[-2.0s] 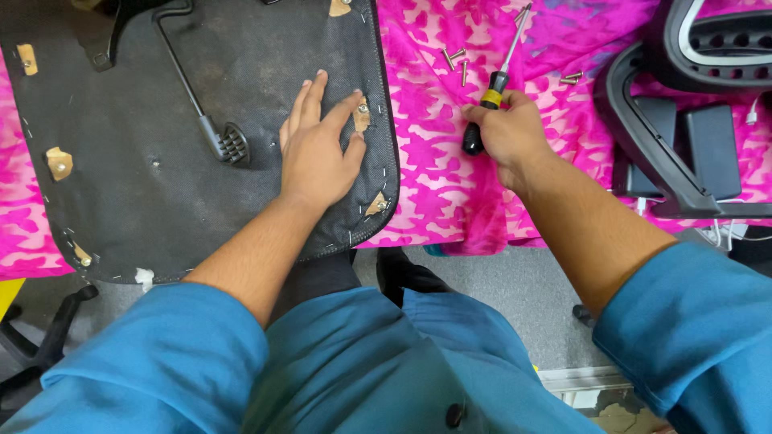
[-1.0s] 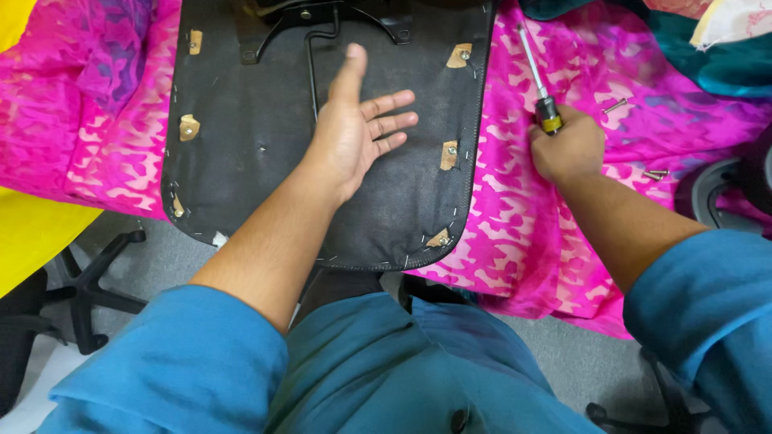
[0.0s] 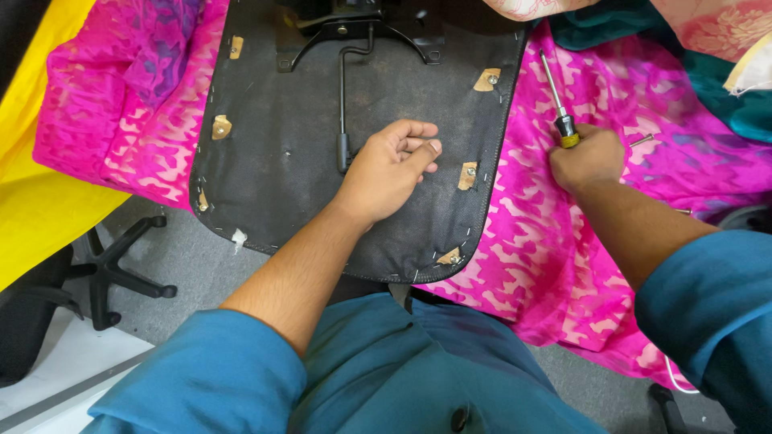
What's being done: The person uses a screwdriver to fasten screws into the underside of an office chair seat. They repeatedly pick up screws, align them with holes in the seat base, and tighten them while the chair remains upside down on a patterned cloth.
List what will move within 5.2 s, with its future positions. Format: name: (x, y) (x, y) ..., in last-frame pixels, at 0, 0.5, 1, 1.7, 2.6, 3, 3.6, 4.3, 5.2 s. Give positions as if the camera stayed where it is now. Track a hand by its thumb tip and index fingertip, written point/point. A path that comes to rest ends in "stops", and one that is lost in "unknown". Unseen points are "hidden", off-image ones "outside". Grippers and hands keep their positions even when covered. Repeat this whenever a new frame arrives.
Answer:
black and yellow screwdriver: (567, 134) (587, 151) (605, 93) (426, 120) (155, 126) (99, 66) (70, 62) (74, 21) outside
silver screw: hidden hidden (557, 113) (359, 143) (165, 164) (152, 116) (169, 94) (187, 69) (189, 70)
left hand: (437, 148)/(435, 133) (443, 149)/(440, 138) (444, 147)/(443, 134) (368, 152)/(369, 116) (174, 151)/(176, 139) (163, 100)/(175, 92) (196, 77)/(203, 73) (201, 70)/(205, 61) (206, 75)/(219, 68)
right hand: (552, 143)/(563, 136) (578, 168)/(589, 153) (571, 98)/(573, 97) (415, 140)/(406, 131) (151, 128)/(107, 62) (109, 74)/outside (85, 65)/outside (76, 23)/outside outside

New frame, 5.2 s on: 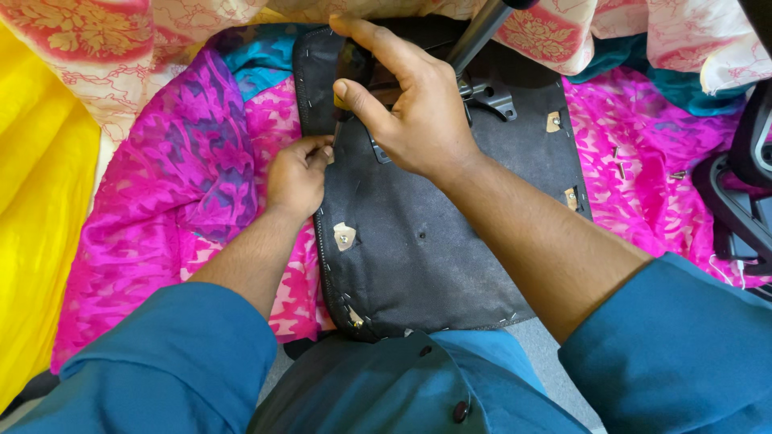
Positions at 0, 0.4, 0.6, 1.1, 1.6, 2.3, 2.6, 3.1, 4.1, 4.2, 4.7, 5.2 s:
black and yellow screwdriver: (346, 94) (342, 90) (339, 88) (344, 90) (341, 76) (331, 96) (332, 99) (326, 76) (318, 78) (312, 79) (314, 99) (314, 114)
left hand: (328, 150)/(333, 142) (327, 148)/(335, 142) (327, 149)/(333, 141) (327, 148)/(330, 140) (329, 151)/(331, 143) (327, 146)/(331, 137) (329, 142)/(323, 138) (318, 145)/(325, 131) (327, 142)/(324, 135) (325, 140)/(326, 135) (310, 145)/(313, 135) (349, 104)/(313, 86)
right hand: (340, 85)/(343, 20) (338, 82)/(342, 13) (331, 79)/(340, 9) (317, 85)/(352, 29) (316, 93)/(321, 17) (310, 100)/(281, 45) (312, 102)/(286, 23) (291, 90)/(301, 34) (285, 85)/(339, 73) (274, 85)/(306, 58) (286, 109)/(332, 92) (281, 75)/(362, 79)

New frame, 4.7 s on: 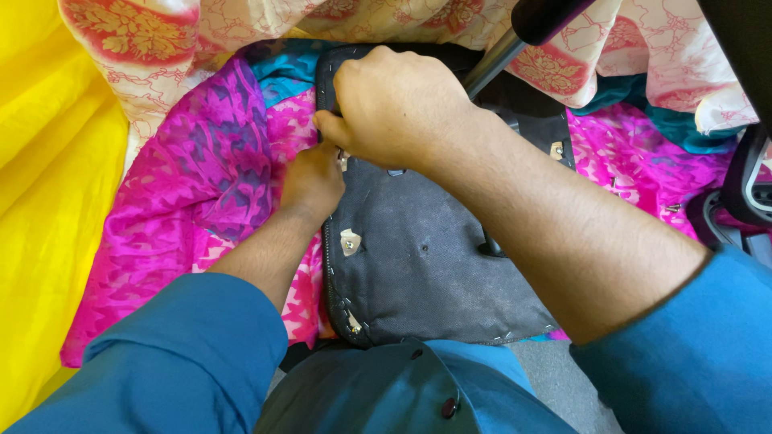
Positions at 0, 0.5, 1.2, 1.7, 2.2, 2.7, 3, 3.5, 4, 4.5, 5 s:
black and yellow screwdriver: (352, 115) (349, 130) (353, 110) (355, 99) (381, 101) (381, 93) (383, 83) (389, 77) (351, 87) (384, 82) (398, 75)
silver screw: (341, 157) hidden hidden hidden hidden (358, 156) stops
left hand: (335, 160)/(338, 150) (380, 123)/(348, 105) (397, 114)/(351, 59) (381, 106)/(354, 45) (346, 43)/(358, 15) (401, 27)/(350, 24) (402, 71)/(377, 56) (382, 63)/(371, 8) outside (394, 49)/(362, 47) (401, 61)/outside
right hand: (327, 123)/(370, 110) (327, 92)/(398, 102) (332, 91)/(354, 71) (359, 51)/(356, 14) (393, 58)/(378, 16) (370, 106)/(383, 66) (377, 97)/(403, 64) (393, 13)/outside (353, 104)/(353, 34) (359, 95)/(395, 57) outside

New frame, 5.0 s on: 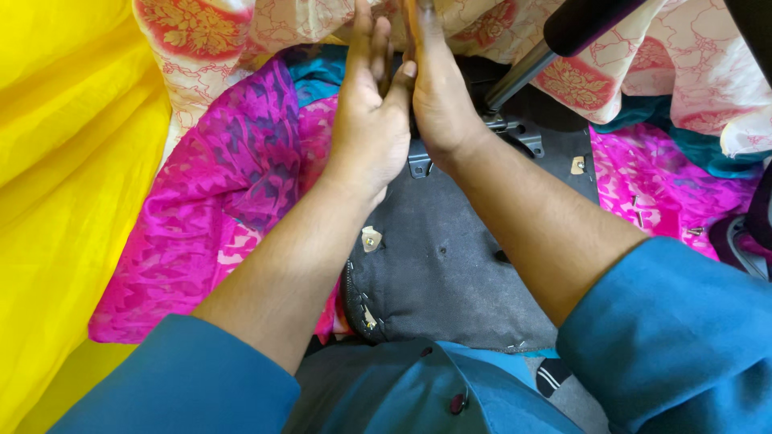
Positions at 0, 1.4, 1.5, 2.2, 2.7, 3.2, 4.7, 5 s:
black and yellow screwdriver: (408, 80) (396, 91) (407, 102) (404, 97) (397, 85) (374, 76) (360, 77) (378, 82)
left hand: (412, 66)/outside (404, 75)/(407, 59) (415, 92)/(422, 75) (379, 28)/(374, 0) (396, 9)/(371, 27) (391, 64)/(378, 25) (371, 69)/(364, 34) (375, 87)/(377, 46)
right hand: (441, 6)/outside (420, 76)/(413, 37) (449, 47)/(432, 11) (434, 53)/(407, 20) (379, 92)/(401, 64) outside (398, 59)/(383, 41) (385, 6)/(367, 24)

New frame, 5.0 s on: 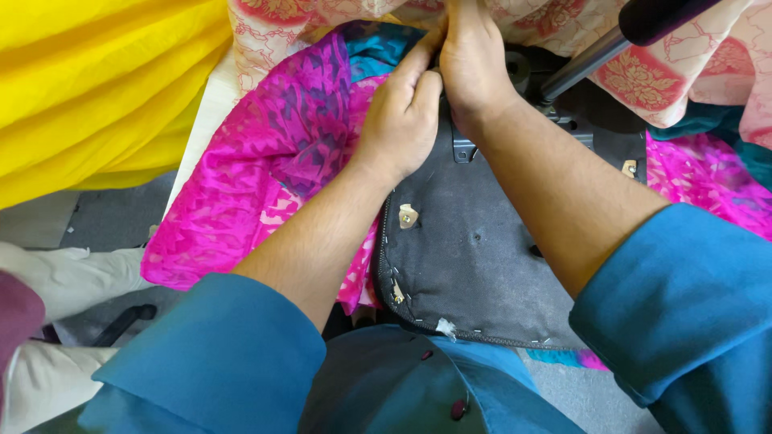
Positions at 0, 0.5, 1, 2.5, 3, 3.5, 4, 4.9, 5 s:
black and yellow screwdriver: (435, 66) (410, 96) (434, 78) (429, 79) (433, 66) (423, 92) (412, 86) (409, 59) (416, 67)
left hand: (433, 71)/(441, 28) outside outside outside/(412, 2) (443, 60)/(436, 24) (400, 55)/(424, 23) (413, 90)/(398, 41) (417, 74)/outside (443, 83)/outside
right hand: outside/(432, 5) (426, 45)/(407, 24) (412, 83)/(427, 42) (413, 98)/(427, 52) (431, 86)/(463, 49) (420, 83)/(422, 48) (398, 61)/(453, 74) (411, 54)/(408, 26) (407, 53)/(422, 25)

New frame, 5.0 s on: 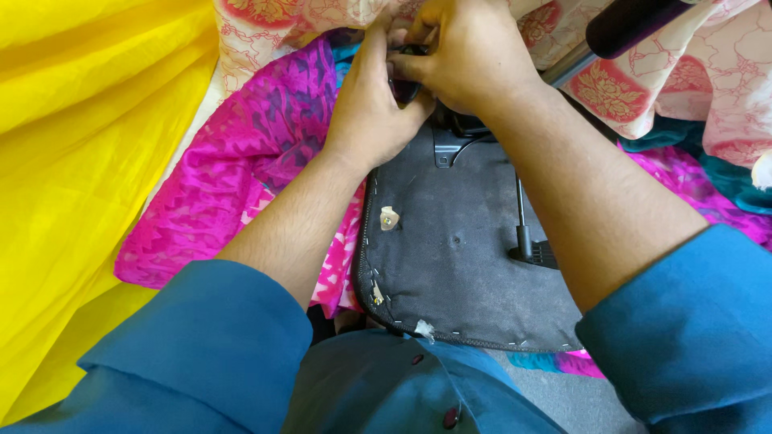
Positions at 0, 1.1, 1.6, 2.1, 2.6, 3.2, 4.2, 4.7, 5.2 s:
black and yellow screwdriver: (405, 80) (426, 80) (409, 86) (408, 77) (396, 92) (404, 78) (402, 63) (410, 69) (411, 80)
silver screw: (399, 146) (399, 146) (393, 144) (386, 143) (380, 142) (385, 138) hidden hidden hidden
left hand: (432, 96)/(393, 3) (425, 89)/(407, 14) (437, 110)/(411, 59) (423, 94)/(404, 60) (385, 151)/(389, 125) (382, 162)/(380, 116) (433, 88)/outside (448, 97)/outside (406, 62)/outside
right hand: (397, 66)/(413, 40) (435, 83)/(423, 54) (409, 73)/(450, 75) (412, 37)/(442, 54) (392, 55)/(427, 47) (407, 75)/(406, 45) (404, 45)/(425, 7) (412, 49)/(463, 75) (414, 76)/(403, 35)

